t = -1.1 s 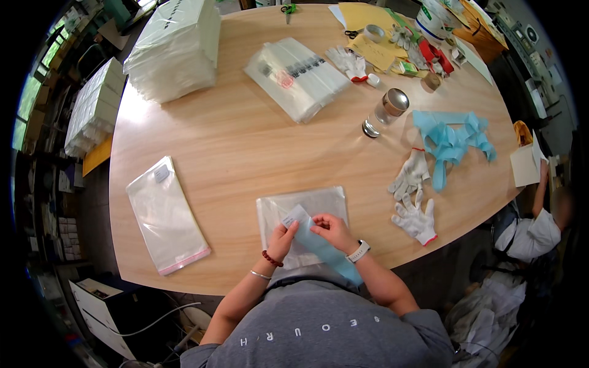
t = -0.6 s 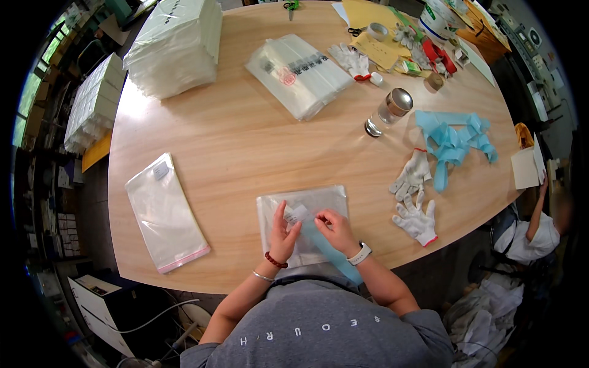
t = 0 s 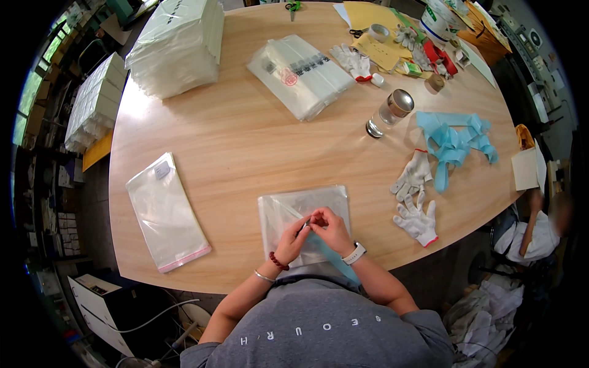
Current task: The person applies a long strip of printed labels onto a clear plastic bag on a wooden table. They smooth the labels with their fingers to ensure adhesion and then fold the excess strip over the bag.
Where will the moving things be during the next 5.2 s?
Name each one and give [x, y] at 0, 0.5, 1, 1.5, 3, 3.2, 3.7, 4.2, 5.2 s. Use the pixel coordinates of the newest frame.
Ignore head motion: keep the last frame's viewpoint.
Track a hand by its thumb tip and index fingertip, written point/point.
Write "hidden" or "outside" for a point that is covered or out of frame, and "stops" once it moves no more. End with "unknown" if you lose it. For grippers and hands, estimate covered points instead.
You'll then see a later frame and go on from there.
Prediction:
white printed label: [306, 224] hidden hidden hidden [334, 217] [330, 208] [327, 207] [327, 206] [303, 234]
clear plastic bag: [305, 228] [305, 228] [305, 228] [305, 228] [305, 228] [305, 228] [305, 228] [307, 231] [306, 254]
left hand: [309, 229]/[311, 216] [293, 219]/[302, 210] [288, 217]/[298, 207] [288, 218]/[298, 206] [317, 239]/[313, 216] [312, 233]/[314, 217] [319, 229]/[320, 215] [313, 233]/[314, 221] [284, 237]/[277, 223]
right hand: [312, 224]/[313, 217] [313, 232]/[316, 223] [318, 240]/[321, 227] [317, 221]/[315, 225] [342, 219]/[344, 219] [341, 209]/[342, 209] [334, 207]/[338, 207] [338, 198]/[341, 193] [325, 257]/[317, 236]

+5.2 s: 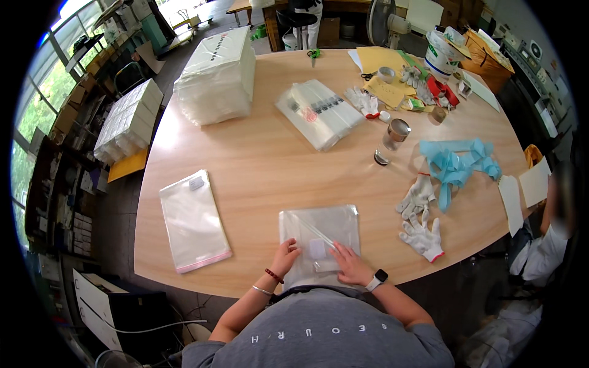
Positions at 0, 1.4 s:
white printed label: [318, 248] [231, 177]
clear plastic bag: [318, 259] [214, 226]
left hand: [300, 250]/[295, 239] [189, 234]/[192, 230]
right hand: [336, 269]/[330, 248] [244, 207]/[243, 201]

